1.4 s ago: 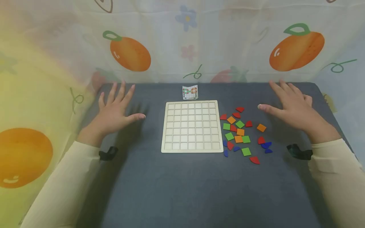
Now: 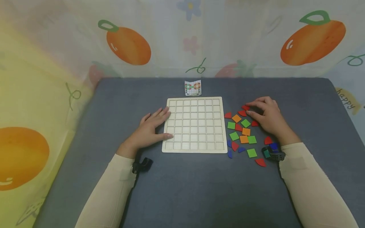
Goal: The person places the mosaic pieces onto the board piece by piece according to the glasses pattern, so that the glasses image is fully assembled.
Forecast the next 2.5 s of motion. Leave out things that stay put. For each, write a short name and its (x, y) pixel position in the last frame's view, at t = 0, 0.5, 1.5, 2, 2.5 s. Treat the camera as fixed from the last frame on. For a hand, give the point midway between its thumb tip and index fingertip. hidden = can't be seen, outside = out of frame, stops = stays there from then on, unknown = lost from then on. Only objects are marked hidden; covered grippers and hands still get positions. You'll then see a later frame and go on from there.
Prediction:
red quarter-circle tile: (246, 108) (249, 109) (248, 107) (229, 107) (202, 108)
right hand: (243, 109) (245, 109) (245, 105) (227, 106) (201, 107)

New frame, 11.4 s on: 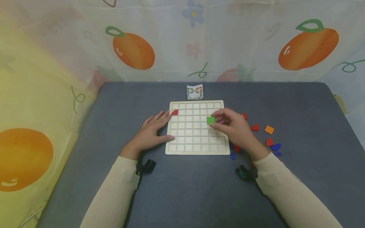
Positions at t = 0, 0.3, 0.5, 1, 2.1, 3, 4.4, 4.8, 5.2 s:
green square tile: (211, 120) (202, 119) (198, 117) (190, 112) (183, 111) stops
right hand: (208, 122) (199, 120) (196, 118) (187, 113) (179, 111) (179, 107) (216, 100) (232, 98) (238, 97)

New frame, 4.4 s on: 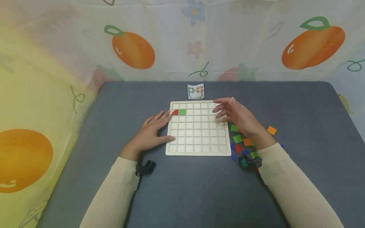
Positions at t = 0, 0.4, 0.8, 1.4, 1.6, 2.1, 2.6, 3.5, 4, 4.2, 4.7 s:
red quarter-circle tile: (231, 118) (231, 118) (231, 118) (231, 117) (231, 117) (234, 115) (234, 111) (225, 111) (214, 112) (207, 112) (197, 112)
right hand: (217, 101) (234, 98) (240, 97) (227, 116) (226, 117) (227, 116) (228, 112) (221, 111) (210, 112) (204, 112) (195, 111)

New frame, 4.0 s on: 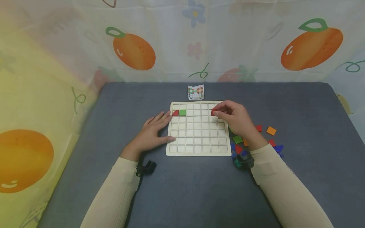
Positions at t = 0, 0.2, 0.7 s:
red quarter-circle tile: (214, 112) (207, 113) (197, 112)
right hand: (210, 112) (204, 113) (195, 112)

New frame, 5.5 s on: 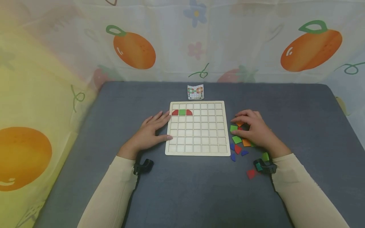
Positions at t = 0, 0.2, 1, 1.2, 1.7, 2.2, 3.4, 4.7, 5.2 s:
green square tile: (234, 128) (234, 127) (239, 121) (239, 120) (234, 118) (217, 118) (182, 117) (174, 118) (174, 119)
right hand: (228, 128) (229, 128) (233, 121) (233, 120) (228, 119) (214, 119) (177, 118) (174, 114) (172, 113)

